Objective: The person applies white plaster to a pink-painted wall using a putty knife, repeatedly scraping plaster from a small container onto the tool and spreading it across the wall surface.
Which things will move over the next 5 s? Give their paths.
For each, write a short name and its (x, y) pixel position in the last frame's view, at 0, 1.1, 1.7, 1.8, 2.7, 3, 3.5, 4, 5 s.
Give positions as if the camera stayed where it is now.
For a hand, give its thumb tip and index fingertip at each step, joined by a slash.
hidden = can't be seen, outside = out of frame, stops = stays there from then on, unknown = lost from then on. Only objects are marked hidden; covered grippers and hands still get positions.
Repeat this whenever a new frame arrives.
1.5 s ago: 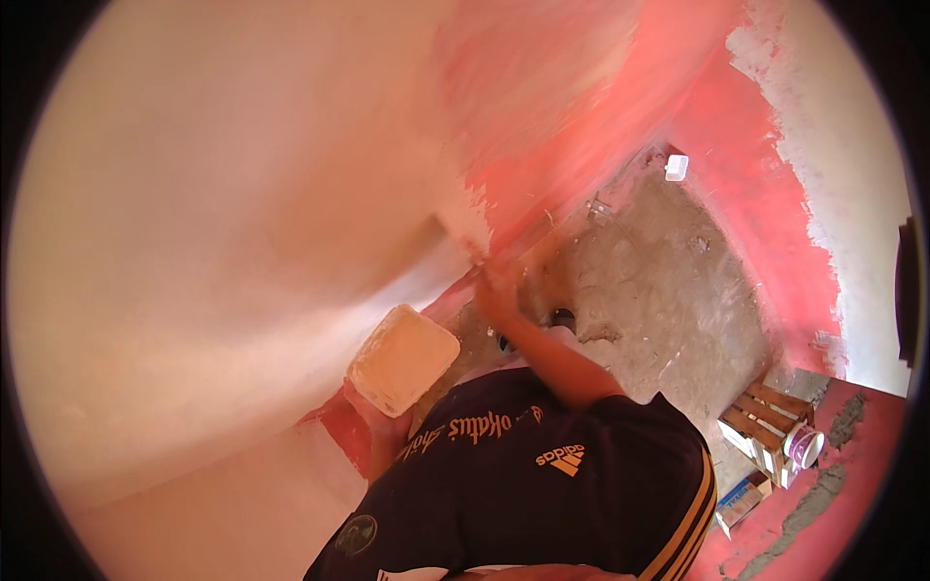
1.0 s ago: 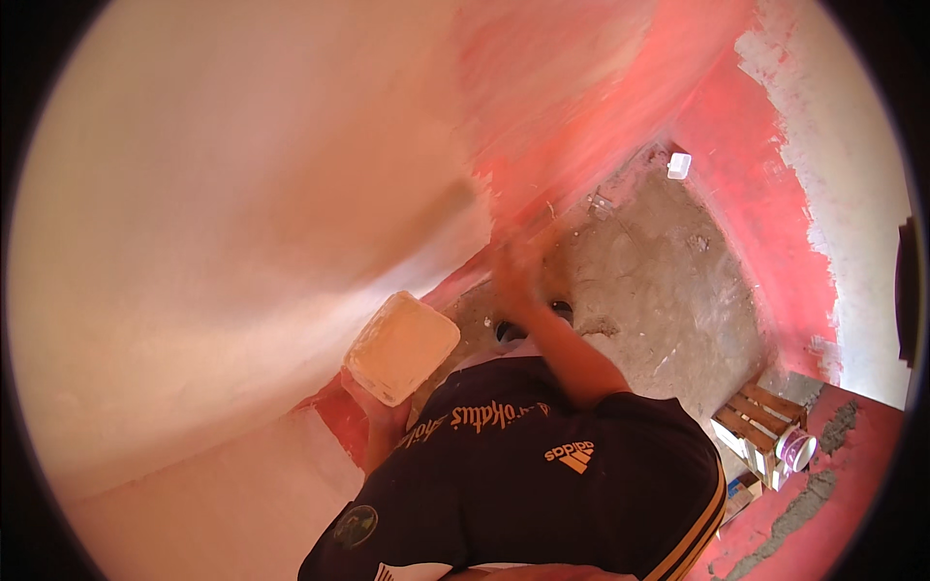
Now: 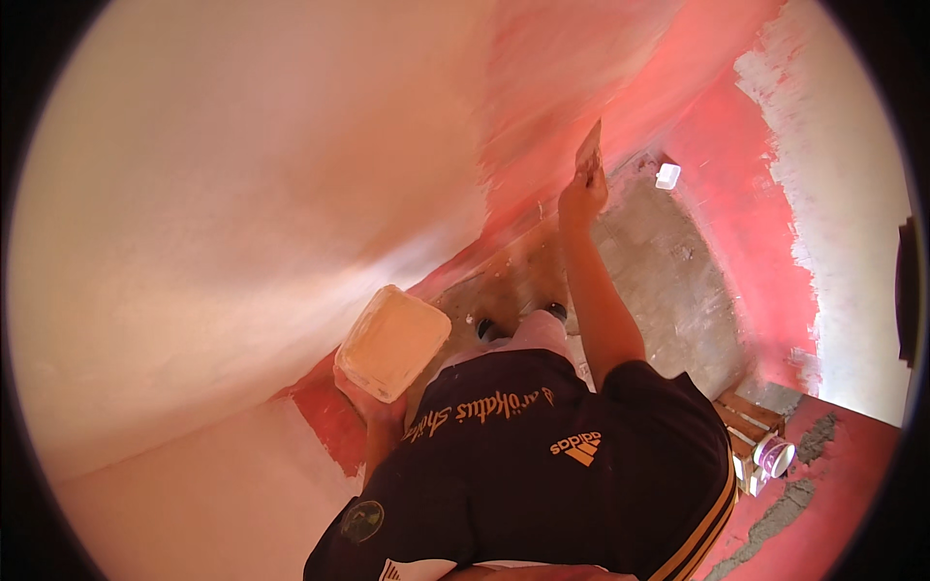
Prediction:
rectangular plastic plaster container: (392, 343) (479, 306) (455, 301) (443, 297) (365, 345) (366, 348) (389, 340) (399, 332) (365, 348)
putty knife: (589, 153) (659, 76) (627, 92) (557, 125) (631, 138) (463, 235) (564, 134) (634, 118) (478, 221)
left hand: (382, 356)/(366, 333) (419, 337)/(443, 300) (415, 326)/(418, 298) (392, 327)/(404, 294) (326, 355)/(344, 336) (350, 359)/(350, 338) (333, 352)/(361, 325) (335, 339)/(369, 313) (312, 360)/(346, 330)
right hand: (556, 174)/(556, 166) (650, 95)/(640, 91) (620, 123)/(618, 112) (555, 172)/(557, 153) (619, 150)/(610, 147) (476, 252)/(481, 227) (553, 167)/(549, 159) (623, 132)/(616, 130) (499, 251)/(495, 234)

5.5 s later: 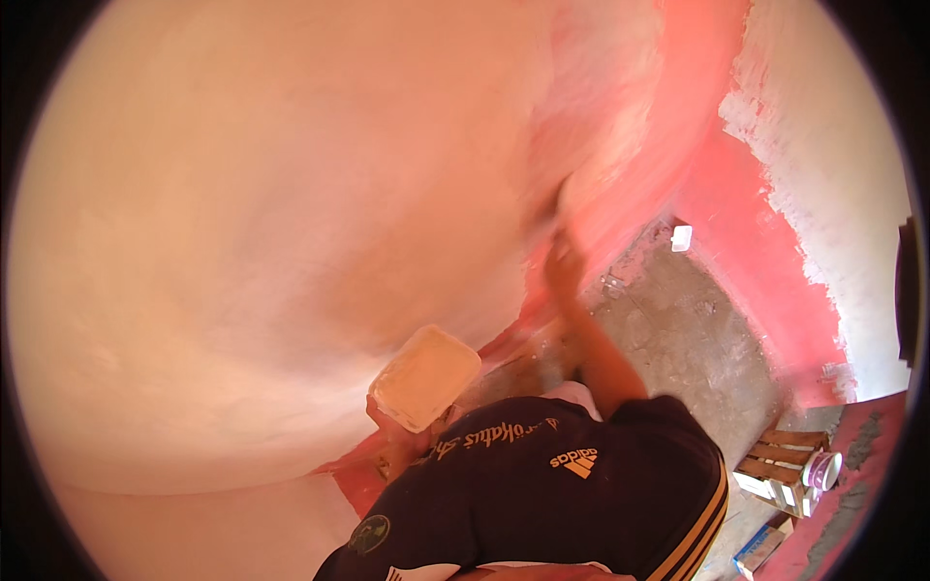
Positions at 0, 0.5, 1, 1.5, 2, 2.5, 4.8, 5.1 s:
rectangular plastic plaster container: (424, 378) (449, 372) (504, 348) (555, 348) (544, 369) (492, 407) (422, 415) (425, 405)
putty knife: (562, 205) (650, 150) (602, 159) (560, 213) (534, 193) (566, 149) (580, 193) (485, 298)
left hand: (377, 383)/(409, 363) (399, 389)/(422, 370) (458, 376)/(467, 343) (508, 397)/(516, 355) (495, 418)/(504, 374) (438, 448)/(456, 407) (431, 430)/(428, 414) (433, 419)/(428, 398)
right hand: (564, 236)/(564, 225) (651, 153)/(649, 151) (615, 199)/(611, 185) (583, 239)/(578, 218) (562, 222)/(552, 196) (565, 181)/(565, 157) (564, 222)/(567, 208) (507, 306)/(509, 285)

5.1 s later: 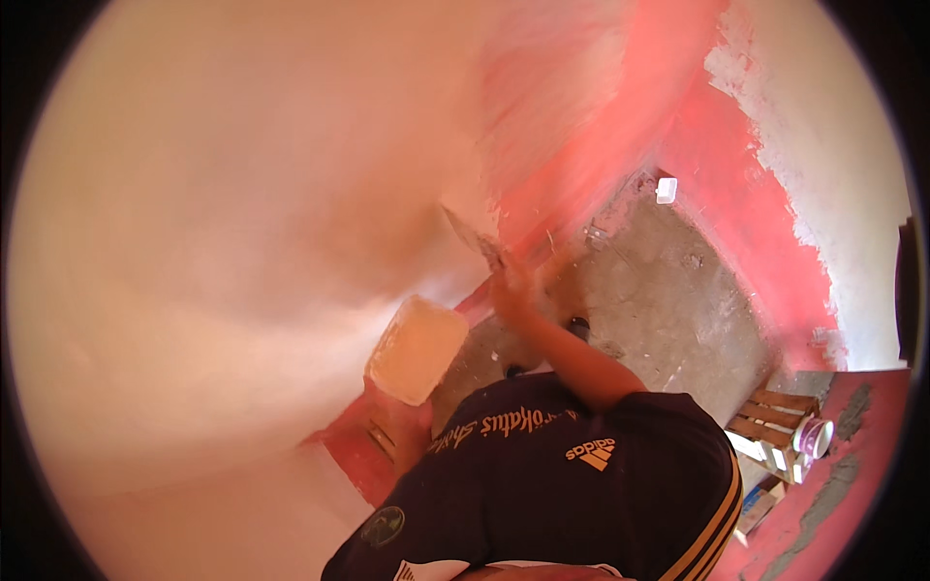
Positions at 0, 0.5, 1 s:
rectangular plastic plaster container: (417, 349) (502, 289) (563, 203)
putty knife: (474, 238) (592, 199) (609, 237)
left hand: (425, 362)/(420, 341) (436, 291)/(464, 271) (506, 209)/(532, 191)
right hand: (496, 246)/(498, 225) (613, 208)/(611, 188) (642, 235)/(634, 236)

